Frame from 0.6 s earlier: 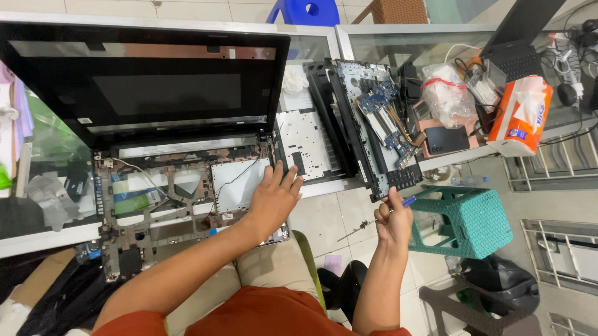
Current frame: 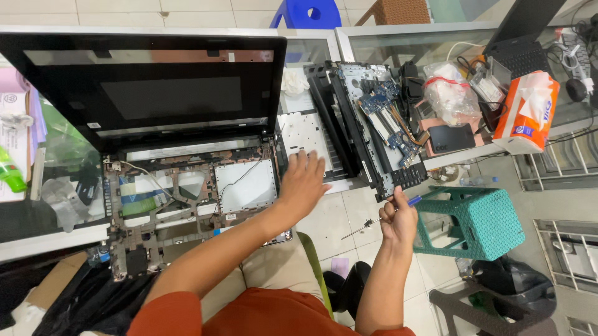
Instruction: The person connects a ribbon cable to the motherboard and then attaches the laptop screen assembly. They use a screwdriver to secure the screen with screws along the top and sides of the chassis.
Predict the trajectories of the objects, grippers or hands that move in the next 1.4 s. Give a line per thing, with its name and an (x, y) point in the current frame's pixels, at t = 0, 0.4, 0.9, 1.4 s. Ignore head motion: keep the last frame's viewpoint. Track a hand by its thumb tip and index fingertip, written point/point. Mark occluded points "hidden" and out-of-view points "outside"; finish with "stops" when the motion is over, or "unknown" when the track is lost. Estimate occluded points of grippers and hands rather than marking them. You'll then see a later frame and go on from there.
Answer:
blue-handled screwdriver: (381, 218) (382, 220) (366, 222) (341, 252)
left hand: (329, 186)/(321, 160) (347, 171)/(333, 143) (331, 158)/(330, 136) (157, 205)/(161, 219)
right hand: (398, 187)/(390, 197) (399, 188)/(391, 197) (377, 187)/(375, 194) (315, 228)/(310, 226)

